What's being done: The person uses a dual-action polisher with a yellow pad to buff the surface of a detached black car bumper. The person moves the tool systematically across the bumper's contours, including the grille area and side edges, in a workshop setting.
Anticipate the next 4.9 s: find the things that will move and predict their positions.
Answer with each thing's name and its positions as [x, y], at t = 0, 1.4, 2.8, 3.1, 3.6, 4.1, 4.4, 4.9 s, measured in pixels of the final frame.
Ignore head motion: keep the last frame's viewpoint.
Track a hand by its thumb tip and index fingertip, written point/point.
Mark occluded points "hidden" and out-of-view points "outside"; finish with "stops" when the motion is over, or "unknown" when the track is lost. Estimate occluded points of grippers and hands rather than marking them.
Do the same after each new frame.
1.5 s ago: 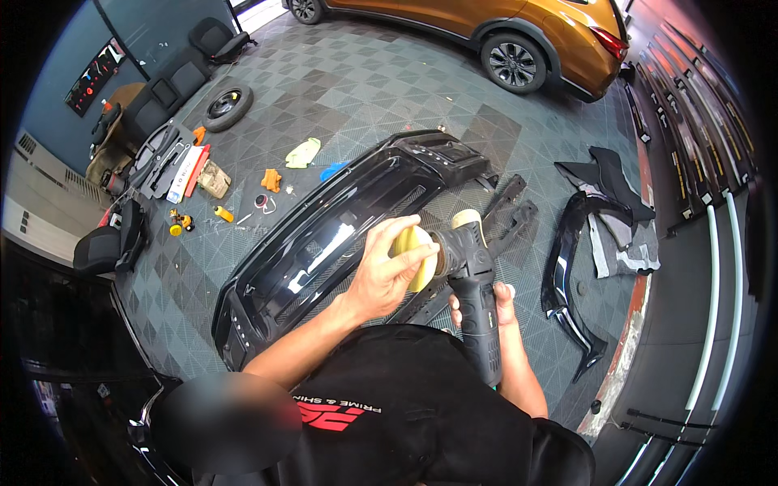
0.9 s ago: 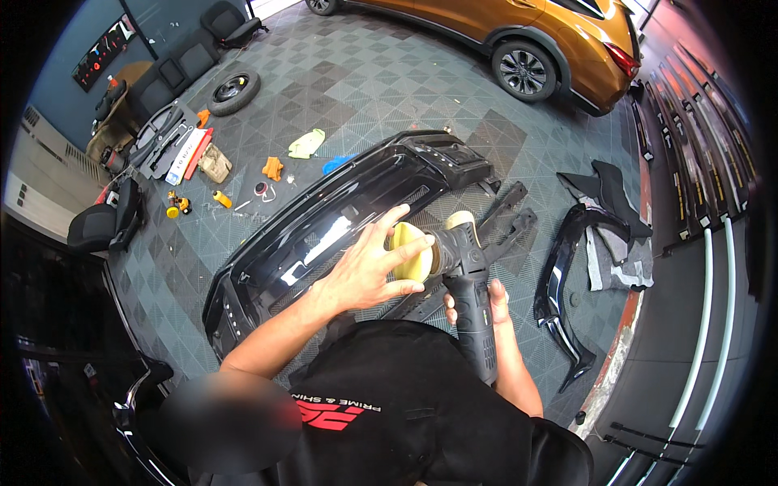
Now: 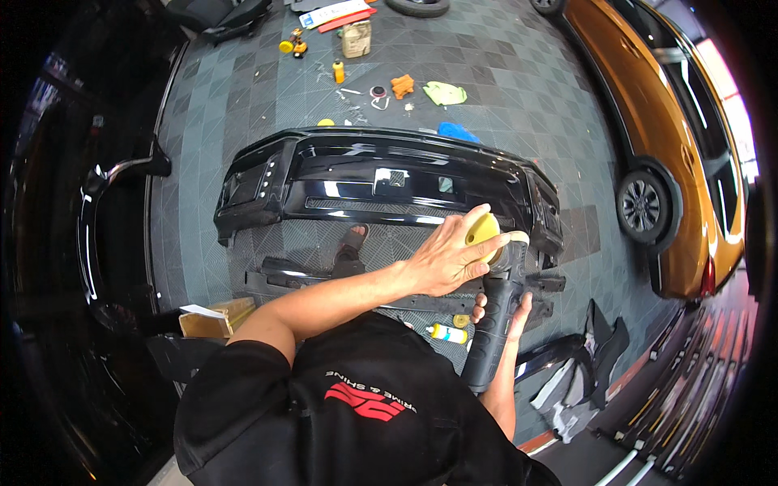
black dual-action polisher with yellow pad: [502, 292] [370, 162] [348, 148] [346, 149] [346, 148] [346, 148] [343, 148] [351, 147]
left hand: [487, 270]/[507, 238] [362, 180]/[360, 186] [337, 163]/[351, 171] [335, 164]/[349, 171] [335, 164]/[351, 173] [334, 163]/[350, 173] [332, 163]/[347, 171] [339, 163]/[355, 174]
right hand: [534, 294]/[489, 278] [357, 174]/[374, 161] [341, 158]/[354, 147] [337, 158]/[351, 146] [336, 157]/[350, 144] [336, 157]/[352, 144] [334, 156]/[350, 143] [342, 156]/[357, 145]

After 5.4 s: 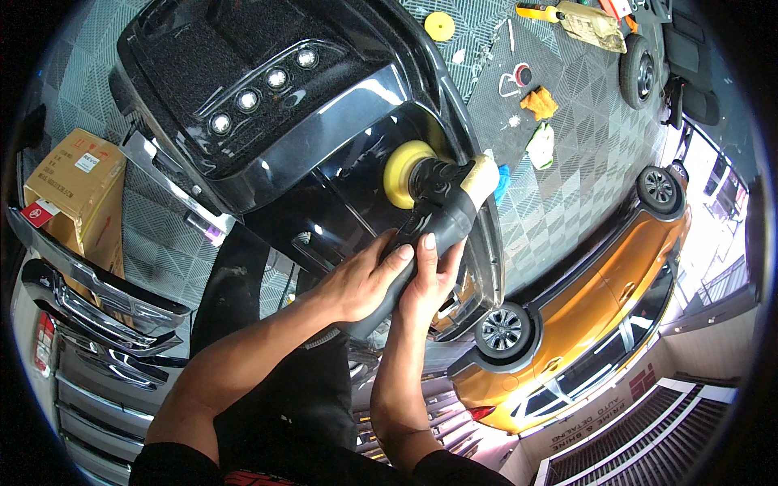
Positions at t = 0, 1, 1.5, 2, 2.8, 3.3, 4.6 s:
left hand: [406, 248]/[399, 229] [404, 243]/[400, 228] [420, 254]/[411, 250] [404, 237]/[406, 228] [410, 237]/[404, 241] [411, 229]/[405, 234] [407, 234]/[402, 234]
right hand: [423, 234]/[453, 215] [421, 229]/[453, 210] [438, 241]/[464, 227] [423, 224]/[454, 205] [435, 232]/[460, 214] [436, 225]/[460, 207] [427, 233]/[458, 215]

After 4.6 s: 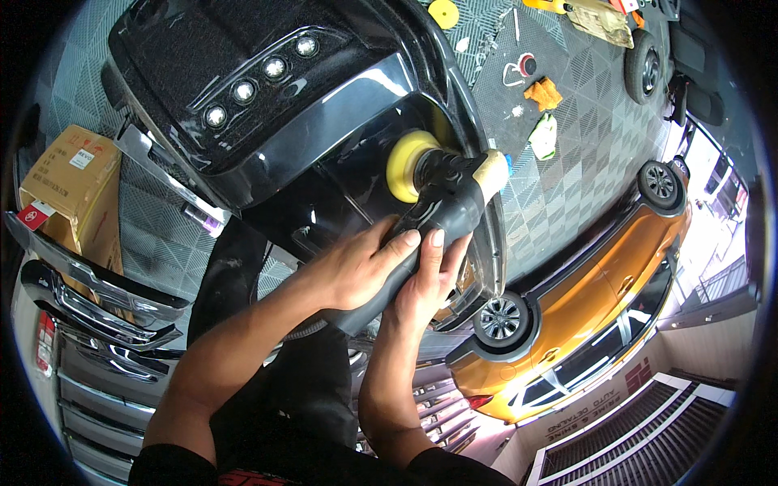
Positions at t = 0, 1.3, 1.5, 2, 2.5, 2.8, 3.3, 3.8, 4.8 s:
black dual-action polisher with yellow pad: [447, 216] [452, 222] [455, 224] [451, 212] [455, 219] [449, 203] [463, 224] [443, 192] [435, 210]
left hand: [412, 231]/[405, 228] [418, 236]/[407, 235] [421, 239]/[410, 239] [416, 227]/[406, 228] [421, 233]/[402, 230] [413, 219]/[403, 220] [436, 237]/[415, 234] [406, 211]/[397, 208] [404, 225]/[400, 225]
right hand: [433, 229]/[463, 210] [442, 235]/[467, 217] [448, 237]/[468, 218] [439, 226]/[463, 206] [445, 231]/[467, 213] [438, 216]/[464, 198] [457, 236]/[474, 218] [430, 206]/[460, 186] [417, 227]/[461, 211]

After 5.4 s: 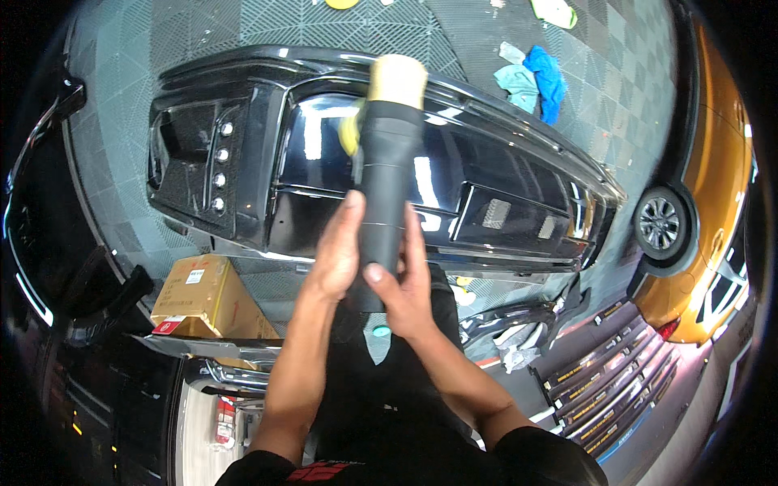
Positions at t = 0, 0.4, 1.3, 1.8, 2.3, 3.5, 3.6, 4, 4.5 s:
black dual-action polisher with yellow pad: [387, 164] [459, 181] [430, 173] [504, 190] [530, 198] [452, 176] [428, 170] [354, 161] [484, 190]
left hand: [350, 187]/[389, 206] [427, 198]/[451, 204] [397, 192]/[432, 210] [485, 204]/[496, 210] [517, 210]/[521, 214] [427, 193]/[448, 200] [399, 189]/[426, 196] [315, 176]/[370, 194] [460, 205]/[473, 209]
right hand: [365, 267]/[406, 205] [438, 272]/[461, 217] [420, 269]/[441, 211] [500, 271]/[505, 222] [528, 271]/[525, 227] [450, 269]/[466, 209] [425, 266]/[446, 202] [352, 256]/[383, 186] [474, 281]/[489, 222]

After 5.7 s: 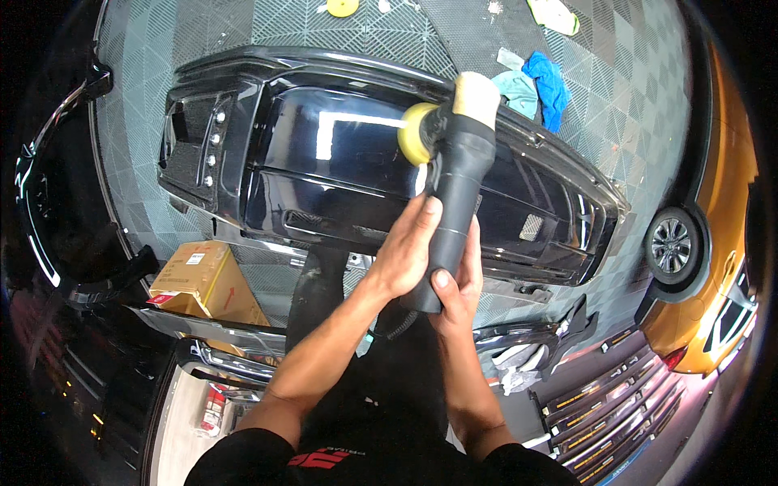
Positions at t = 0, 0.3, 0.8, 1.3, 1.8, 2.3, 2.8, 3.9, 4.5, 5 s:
black dual-action polisher with yellow pad: [458, 177] [492, 194] [468, 185] [500, 194] [491, 189] [460, 179] [448, 176] [362, 145] [342, 140] [401, 155]
left hand: [430, 197]/[449, 194] [469, 215]/[479, 207] [447, 210]/[452, 197] [479, 219]/[460, 201] [474, 218]/[448, 191] [433, 178]/[448, 178] [432, 159]/[445, 163] [328, 132]/[351, 127] [312, 132]/[332, 124] [377, 141]/[387, 133]
right hand: [435, 272]/[467, 214] [467, 283]/[490, 230] [455, 246]/[458, 201] [497, 208]/[487, 195] [481, 200]/[484, 186] [453, 236]/[491, 172] [483, 233]/[472, 169] [439, 202]/[418, 132] [423, 187]/[394, 121] [478, 210]/[457, 140]

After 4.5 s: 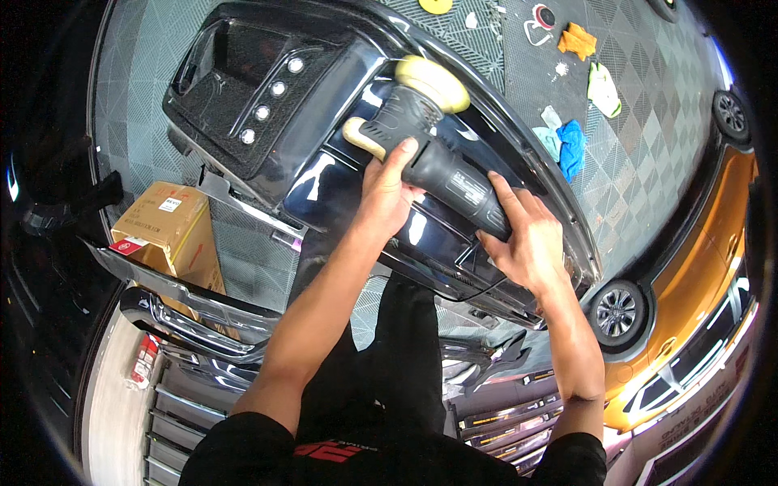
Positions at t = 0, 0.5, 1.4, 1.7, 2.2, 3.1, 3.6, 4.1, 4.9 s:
black dual-action polisher with yellow pad: [432, 162] [476, 198] [443, 163] [437, 159] [464, 182] [505, 212] [482, 193] [516, 219] [453, 157]
left hand: [406, 140]/[416, 134] [466, 180]/[462, 167] [428, 145]/[425, 131] [421, 144]/[418, 128] [451, 166]/[445, 149] [503, 202]/[482, 173] [475, 179]/[457, 156] [520, 218]/[501, 191] [454, 149]/[439, 133]
right hand: [490, 238]/[495, 173] [520, 269]/[532, 210] [496, 238]/[504, 173] [493, 235]/[499, 170] [510, 254]/[519, 195] [530, 268]/[545, 222] [513, 255]/[528, 203] [537, 280]/[555, 232] [492, 227]/[507, 170]

